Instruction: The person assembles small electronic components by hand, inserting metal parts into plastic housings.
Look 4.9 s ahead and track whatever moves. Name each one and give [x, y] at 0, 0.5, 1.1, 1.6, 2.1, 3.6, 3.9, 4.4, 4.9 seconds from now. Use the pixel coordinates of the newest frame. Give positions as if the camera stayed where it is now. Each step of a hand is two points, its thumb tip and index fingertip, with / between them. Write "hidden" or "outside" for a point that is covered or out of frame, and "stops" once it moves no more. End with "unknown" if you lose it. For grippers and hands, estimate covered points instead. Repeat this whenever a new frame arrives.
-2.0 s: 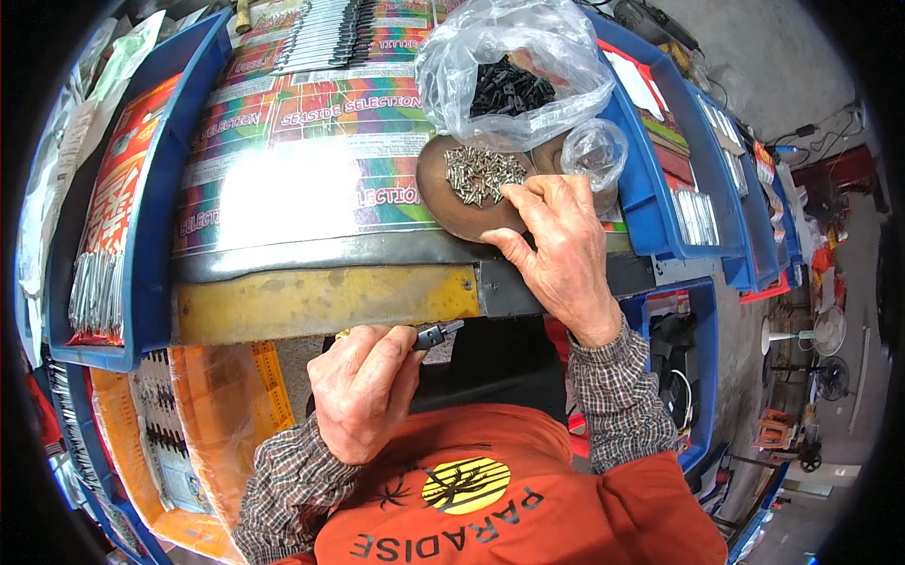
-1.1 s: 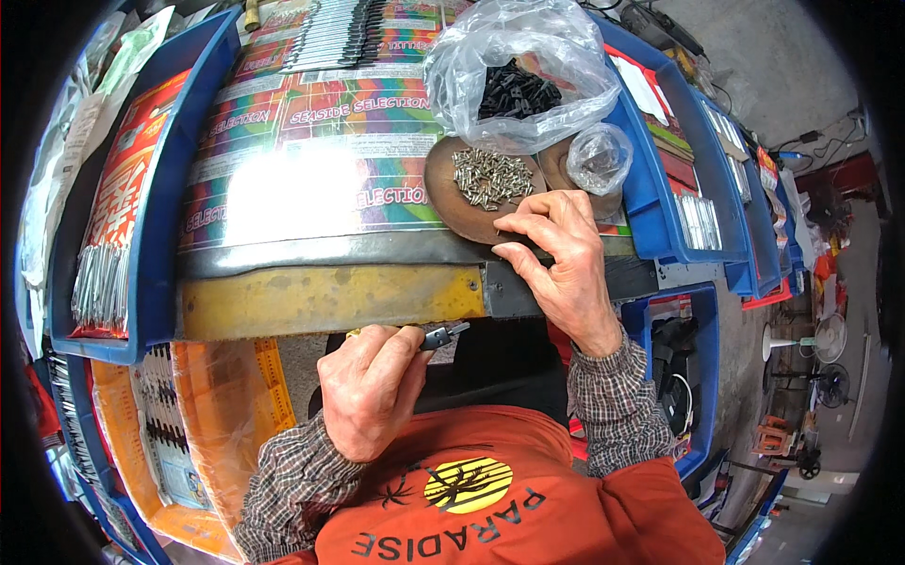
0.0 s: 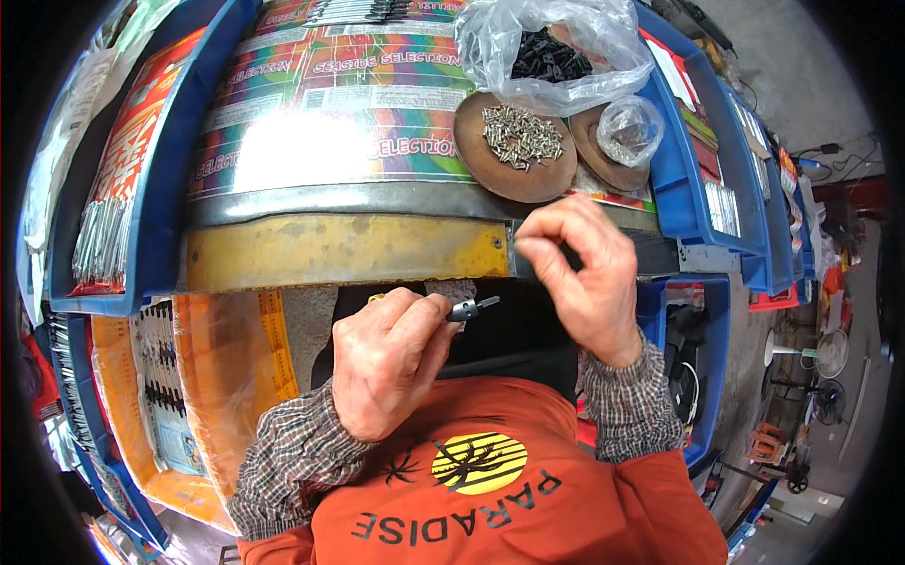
metal compass assembly with black head: [461, 311] [478, 332] [485, 336] [485, 314] [458, 304] [469, 322] [473, 321] [479, 312] [394, 171]
left hand: [441, 329]/[442, 310] [457, 345]/[463, 328] [451, 353]/[467, 330] [450, 330]/[464, 310] [434, 319]/[440, 304] [448, 338]/[452, 322] [444, 338]/[453, 318] [451, 332]/[461, 315] [377, 193]/[377, 173]
right hand: [526, 241]/[530, 234] [491, 323]/[498, 314] [493, 330]/[498, 322] [524, 238]/[532, 214] [509, 208]/[534, 166] [485, 321]/[496, 310] [483, 324]/[492, 315] [490, 331]/[492, 314] [546, 243]/[557, 234]

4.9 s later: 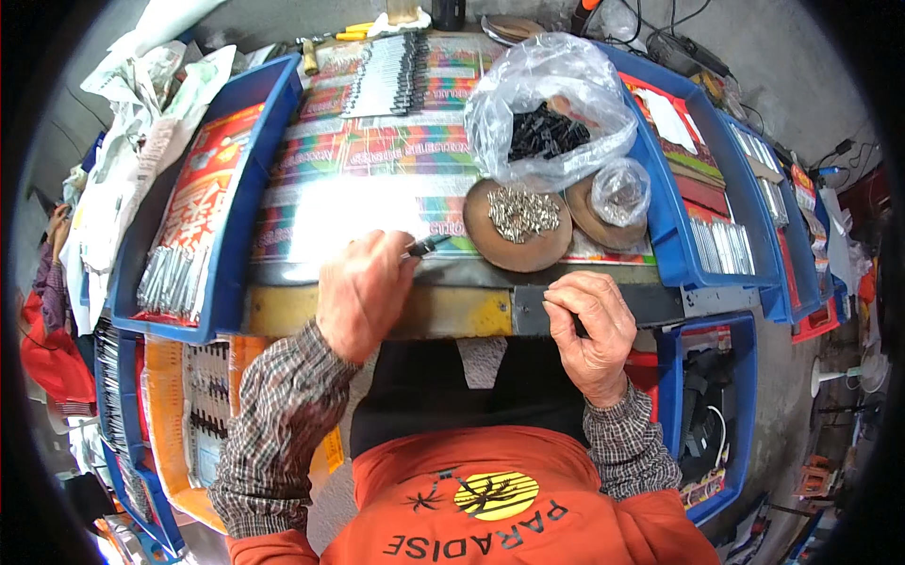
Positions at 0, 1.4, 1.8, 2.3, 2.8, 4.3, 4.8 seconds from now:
metal compass assembly with black head: [419, 247] [389, 118] [379, 118] stops
flat metal compass leg: hidden hidden hidden hidden hidden [692, 216] [732, 205]
left hand: [408, 264]/[407, 248] [378, 124]/[384, 110] [352, 232]/[362, 216] [206, 253]/[207, 238] [214, 259]/[217, 243] [162, 239]/[158, 222] [407, 313]/[413, 300]
right hand: [548, 302]/[554, 293] [538, 307]/[542, 295] [550, 299]/[553, 292] [551, 296]/[551, 292] [556, 307]/[558, 302] [691, 227]/[693, 212] [722, 217]/[724, 220]

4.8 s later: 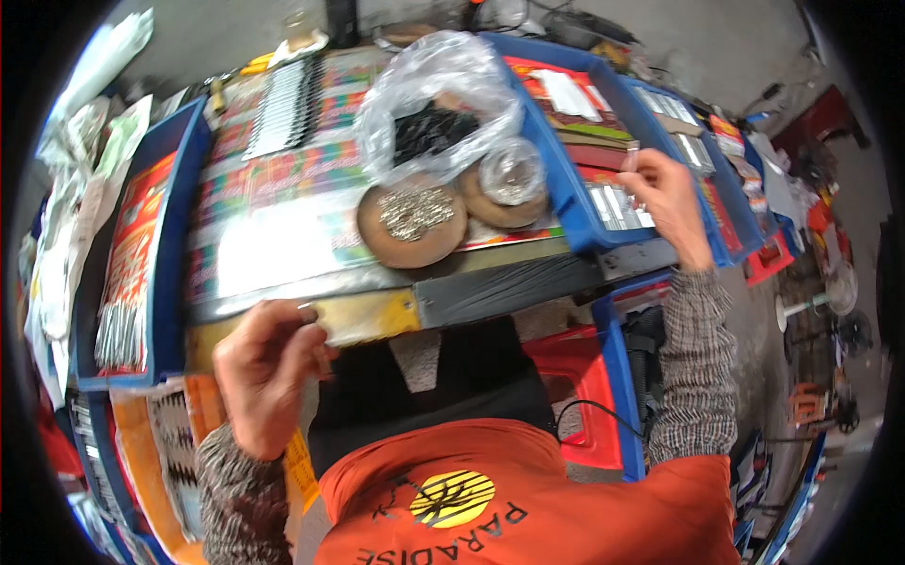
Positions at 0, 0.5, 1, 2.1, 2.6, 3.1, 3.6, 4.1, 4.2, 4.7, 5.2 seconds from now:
pointed metal compass leg: [307, 312] [398, 381] [403, 376] [407, 377] [425, 383] [406, 357] [376, 352] [377, 351] [374, 351] [378, 357] [374, 361]
flat metal compass leg: [631, 160] [477, 346] [417, 379] [414, 373] [433, 383] [414, 356] [384, 350] [385, 350] [382, 350] [386, 354] [382, 360]
left hand: [311, 332]/[314, 319] [401, 369]/[399, 356] [403, 373]/[405, 364] [406, 366]/[411, 359] [425, 401]/[426, 392] [404, 367]/[399, 350] [373, 362]/[371, 349] [376, 361]/[371, 347] [373, 361]/[368, 347] [376, 366]/[374, 352] [372, 368]/[368, 356]
right hand: [622, 173]/[625, 176] [470, 361]/[450, 324] [415, 391]/[392, 336] [414, 387]/[390, 335] [430, 390]/[420, 374] [430, 319]/[426, 303] [435, 153]/[431, 145] [436, 161]/[433, 156] [435, 157]/[433, 153] [423, 163]/[419, 148] [424, 191]/[416, 171]

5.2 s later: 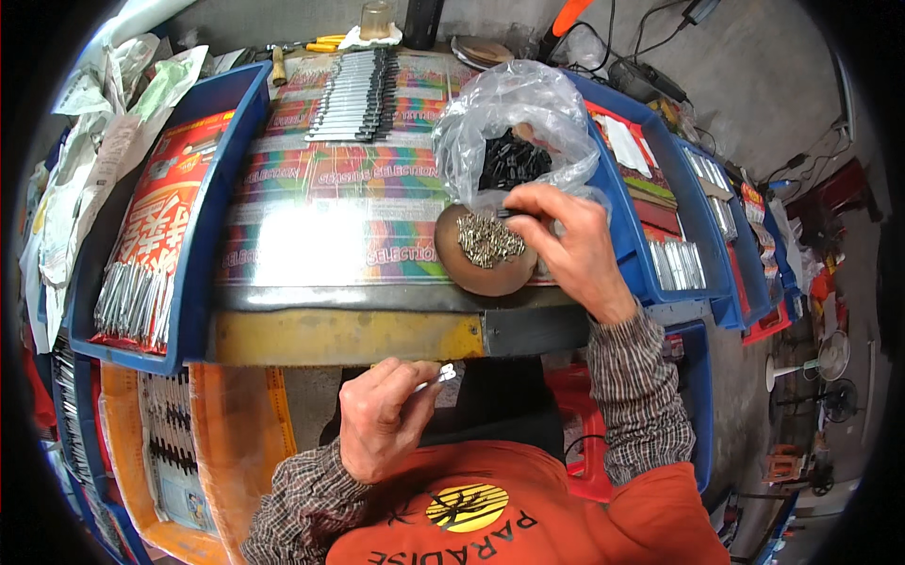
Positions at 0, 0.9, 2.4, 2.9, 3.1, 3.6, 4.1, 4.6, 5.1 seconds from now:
pointed metal compass leg: [436, 377] [468, 409] [469, 435] hidden hidden hidden hidden hidden hidden
flat metal compass leg: [444, 377] [479, 406] [475, 433] hidden hidden hidden hidden hidden hidden
black plastic compass head: [509, 213] [494, 392] [483, 428] [478, 435] [476, 435] [475, 432] [475, 411] [445, 382] [445, 384]
left hand: [430, 384]/[431, 372] [459, 414]/[469, 400] [462, 442]/[467, 427] [461, 446]/[462, 436] [460, 446]/[462, 434] [457, 444]/[461, 431] [452, 423]/[458, 412] [428, 392]/[428, 382] [429, 395]/[428, 384]
right hand: [516, 219]/[513, 198] [505, 396]/[496, 375] [482, 437]/[476, 418] [477, 441]/[473, 429] [476, 438]/[471, 428] [476, 437]/[470, 425] [492, 407]/[490, 389] [495, 299]/[505, 259] [490, 299]/[499, 264]

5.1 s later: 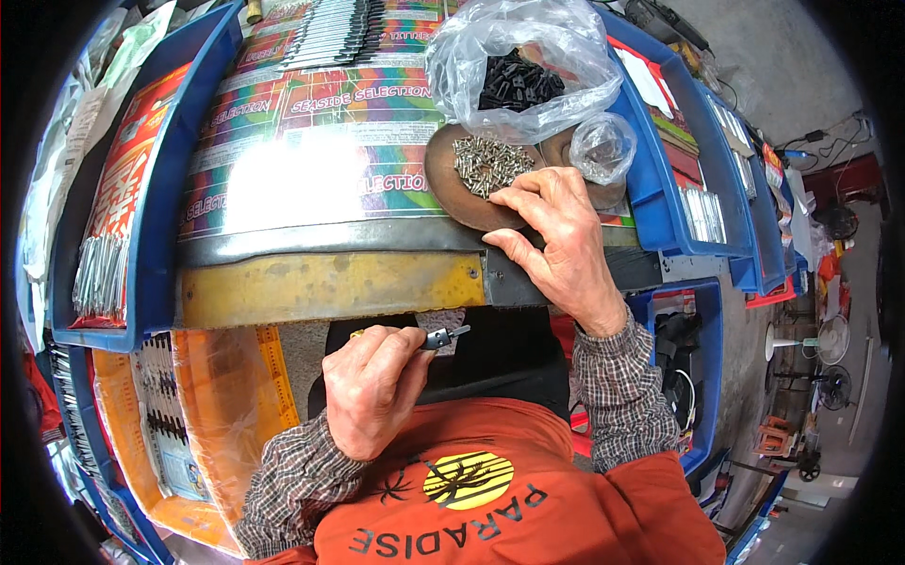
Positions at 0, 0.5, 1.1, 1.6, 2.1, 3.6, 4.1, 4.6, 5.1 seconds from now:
black plastic compass head: [438, 338] [443, 343] [455, 366] [467, 365] [461, 363] [434, 329] [436, 330] [443, 341] [455, 351]
left hand: [420, 351]/[419, 339] [423, 357]/[422, 345] [440, 372]/[445, 358] [452, 379]/[455, 364] [441, 377]/[449, 361] [412, 343]/[413, 330] [415, 344]/[416, 330] [424, 355]/[422, 342] [441, 369]/[440, 353]
right hand: [491, 238]/[502, 197] [506, 241]/[512, 232] [463, 365]/[469, 350] [480, 358]/[486, 347] [478, 375]/[477, 352] [482, 240]/[496, 190] [487, 234]/[498, 201] [482, 312]/[489, 303] [467, 355]/[472, 343]

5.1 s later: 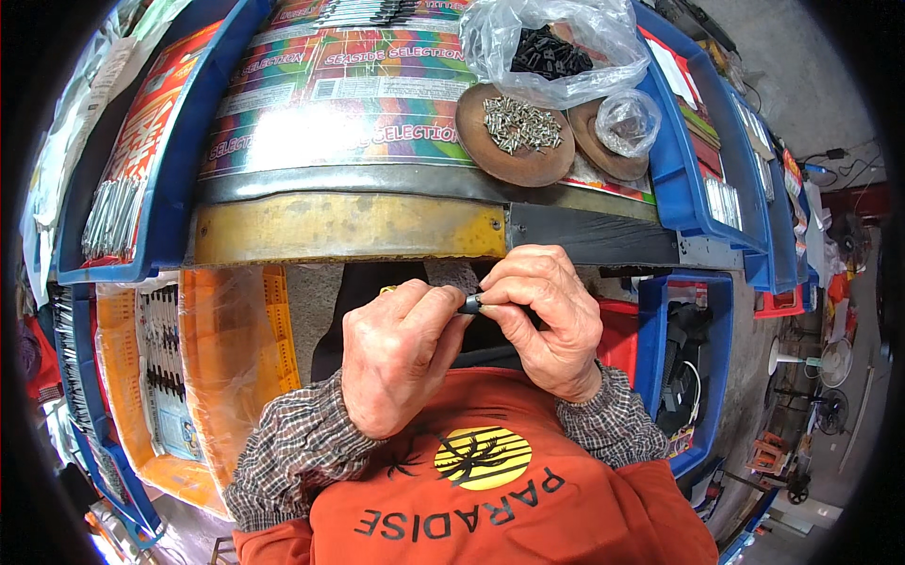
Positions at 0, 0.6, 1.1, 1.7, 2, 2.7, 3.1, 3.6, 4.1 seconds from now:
right hand: [483, 309]/[490, 295] [486, 327]/[479, 301] [482, 318]/[479, 295] [491, 302]/[475, 291] [488, 298]/[472, 290] [481, 294]/[464, 283] [463, 299]/[454, 290] [463, 293]/[456, 284] [480, 291]/[460, 284]

